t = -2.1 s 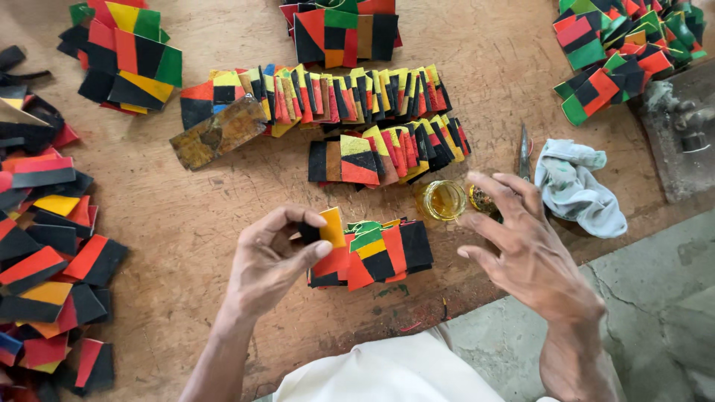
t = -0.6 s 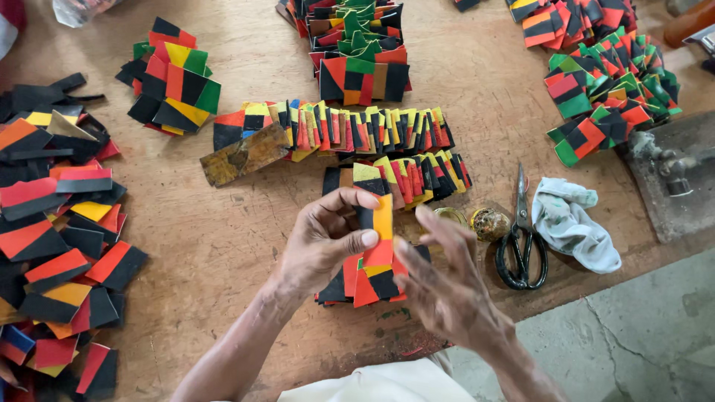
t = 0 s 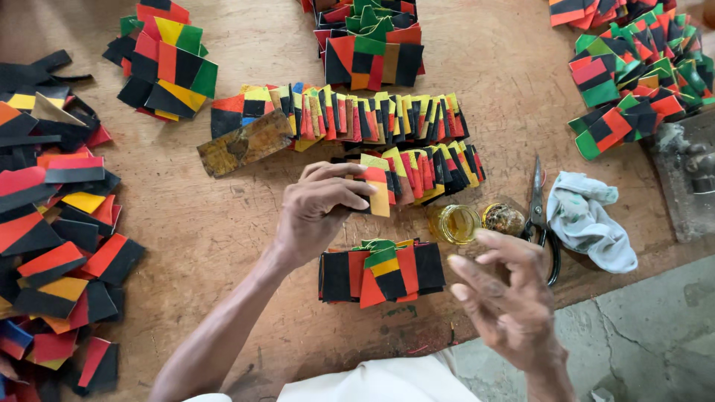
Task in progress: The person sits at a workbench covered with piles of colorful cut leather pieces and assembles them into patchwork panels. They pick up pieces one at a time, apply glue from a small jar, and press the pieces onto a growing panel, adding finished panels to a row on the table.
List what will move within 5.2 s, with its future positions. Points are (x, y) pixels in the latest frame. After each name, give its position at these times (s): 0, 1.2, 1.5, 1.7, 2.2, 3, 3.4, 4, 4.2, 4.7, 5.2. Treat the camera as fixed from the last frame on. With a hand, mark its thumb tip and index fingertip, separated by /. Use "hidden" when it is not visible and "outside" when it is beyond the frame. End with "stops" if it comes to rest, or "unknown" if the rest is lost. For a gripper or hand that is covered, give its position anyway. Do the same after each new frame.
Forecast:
small yellow, red and black leather piece: (371, 192) (389, 178) (389, 178) (389, 178) (389, 178) (389, 178) (389, 178) (389, 178) (389, 178) hidden hidden
black and red leather panel with yellow and green tip: (385, 275) (385, 275) (402, 271) (396, 263) (371, 205) (385, 198) (387, 198) (405, 207) (428, 237) (364, 192) (357, 180)
left hand: (359, 206)/(358, 206) (380, 278)/(395, 257) (399, 287)/(410, 262) (387, 285)/(386, 253) (366, 210)/(366, 192) (384, 202)/(381, 174) (388, 202)/(384, 171) (396, 208)/(393, 189) (370, 255)/(394, 231) (353, 230)/(359, 182) (341, 206)/(359, 175)
right hand: (452, 287)/(453, 265) (459, 259)/(454, 227) (466, 255)/(461, 226) (477, 265)/(475, 239) (438, 284)/(467, 230) (422, 252)/(419, 229) (416, 251)/(409, 243) (411, 233)/(482, 162) (433, 232)/(493, 148) (463, 231)/(537, 157) (474, 258)/(523, 190)

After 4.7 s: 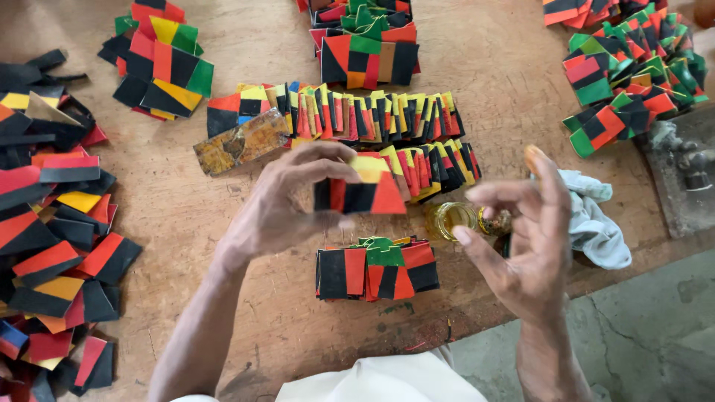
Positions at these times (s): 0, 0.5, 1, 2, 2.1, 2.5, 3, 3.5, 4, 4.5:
black and red leather panel with yellow and green tip: (360, 190) (353, 179) (349, 179) (349, 179) (349, 179) (349, 179) (349, 179) (349, 179) hidden hidden
small red and black leather piece: (341, 272) (341, 272) (341, 272) (362, 243) (366, 241) (381, 248) (375, 232) (347, 200) (361, 176) (361, 171)
left hand: (349, 229)/(355, 181) (337, 205)/(355, 174) (343, 289)/(341, 249) (356, 249)/(353, 224) (360, 247)/(358, 218) (374, 249)/(373, 219) (369, 235)/(366, 204) (340, 204)/(328, 168) (349, 190)/(359, 184) (391, 271)/(391, 244)
right hand: (458, 228)/(531, 155) (469, 256)/(517, 187) (458, 269)/(454, 227) (438, 308)/(459, 240) (410, 313)/(423, 235) (398, 305)/(408, 240) (387, 303)/(389, 267) (403, 306)/(394, 278) (474, 277)/(490, 236) (455, 264)/(452, 223)

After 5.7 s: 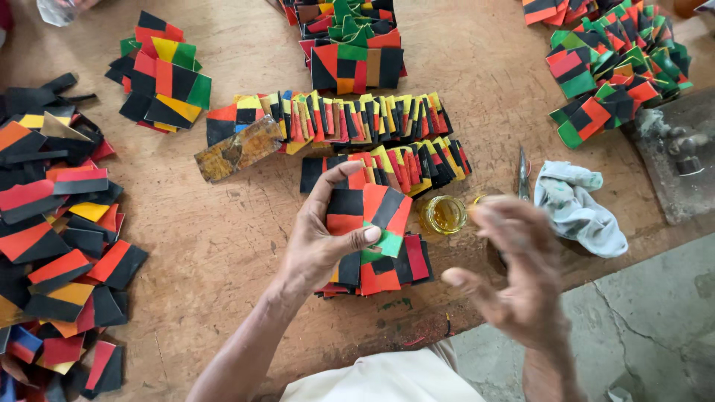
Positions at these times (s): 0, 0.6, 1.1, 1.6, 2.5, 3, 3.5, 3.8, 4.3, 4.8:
red and black leather panel with green tip: (368, 220) (366, 219) (366, 206) (373, 225) (341, 177) (335, 171) stops
small ochre and black leather piece: (345, 270) (345, 270) (345, 270) (345, 270) (345, 270) (344, 265) (332, 265) (347, 223) (377, 227) (366, 209)
left hand: (376, 235)/(358, 174) (373, 227)/(372, 189) (374, 218)/(369, 182) (377, 235)/(368, 184) (322, 200)/(347, 182) (346, 282)/(344, 240) (342, 268)/(332, 243) (349, 231)/(342, 210) (376, 234)/(381, 204) (368, 216)/(367, 188)
right hand: (448, 272)/(478, 213) (401, 277)/(407, 220) (403, 257)/(407, 228) (409, 215)/(424, 167) (481, 257)/(488, 216) (446, 252)/(444, 219) (464, 263)/(460, 230) (477, 258)/(511, 212) (393, 277)/(401, 211) (397, 272)/(388, 250)

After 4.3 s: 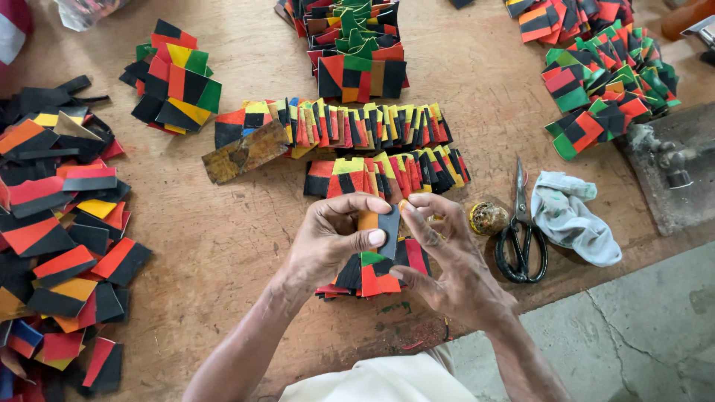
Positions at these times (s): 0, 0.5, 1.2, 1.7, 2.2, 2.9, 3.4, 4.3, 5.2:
small ochre and black leather piece: (379, 229) (368, 211) (334, 184) (347, 177) stops
green, orange, black and crimson leather panel: (384, 274) (384, 274) (384, 274) (384, 274) (396, 269) (405, 272) (367, 224) (381, 222) (382, 243)
left hand: (377, 237)/(382, 209) (370, 219)/(369, 193) (341, 192)/(337, 175) (337, 196)/(350, 189) (383, 278)/(386, 243) (389, 285)/(403, 266) (364, 217)/(349, 194) (381, 228)/(381, 196) (379, 249)/(378, 191)
right hand: (392, 280)/(402, 214) (397, 275)/(389, 252) (415, 285)/(411, 262) (486, 254)/(505, 224) (452, 263)/(445, 224) (464, 272)/(458, 237) (465, 268)/(495, 213) (404, 256)/(424, 203) (417, 222)/(441, 171)

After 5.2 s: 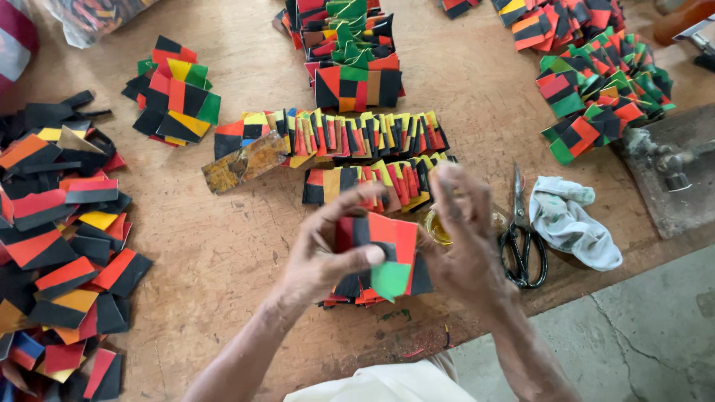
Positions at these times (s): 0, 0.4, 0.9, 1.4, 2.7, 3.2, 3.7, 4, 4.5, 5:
green, orange, black and crimson leather panel: (378, 252) (317, 191) (328, 183) (323, 176) stops
small orange and black diagonal leather piece: (346, 287) (346, 287) (346, 287) (343, 279) (369, 254) (360, 237) (365, 238) (324, 202) (334, 183) (337, 179)
red and green leather panel with black triangle: (412, 279) (412, 279) (412, 279) (412, 279) (412, 279) (412, 279) (412, 279) (412, 279) (412, 279) (390, 263)
left hand: (376, 258)/(374, 200) (321, 213)/(321, 213) (317, 205)/(333, 203) (340, 288)/(342, 255) (368, 256)/(369, 231) (360, 239)/(358, 215) (366, 243)/(366, 216) (328, 215)/(313, 178) (326, 204)/(340, 195) (387, 280)/(388, 250)
right hand: (413, 230)/(436, 179) (464, 261)/(480, 218) (474, 266)/(484, 223) (444, 265)/(440, 230) (385, 305)/(388, 242) (390, 308)/(378, 288) (381, 282)/(385, 235) (396, 313)/(382, 287) (452, 283)/(460, 241) (449, 274)/(444, 232)

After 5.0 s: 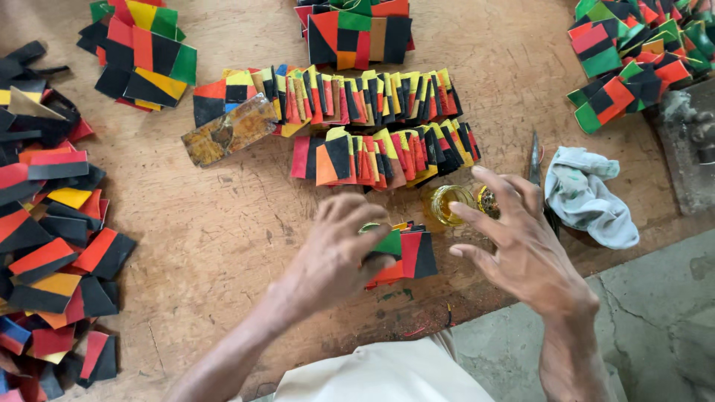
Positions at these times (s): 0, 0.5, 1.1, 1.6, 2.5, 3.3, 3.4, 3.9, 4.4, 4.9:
red and green leather panel with black triangle: (395, 254) (399, 261) (374, 227) (375, 219) (365, 203) (342, 186) (319, 177) (322, 154) (317, 159) (317, 159)
left hand: (389, 260)/(390, 228) (383, 262)/(402, 238) (374, 242)/(366, 206) (379, 223)/(363, 170) (371, 210)/(358, 170) (351, 193)/(336, 156) (317, 184)/(303, 149) (311, 170)/(319, 168) (334, 244)/(337, 207) (340, 273)/(337, 247)
right hand: (456, 254)/(453, 209) (455, 244)/(454, 204) (504, 241)/(529, 201) (404, 282)/(433, 194) (403, 271)/(418, 226) (386, 277)/(392, 231) (398, 290)/(395, 256) (457, 262)/(466, 226) (464, 254)/(460, 208) (454, 239)/(453, 207)

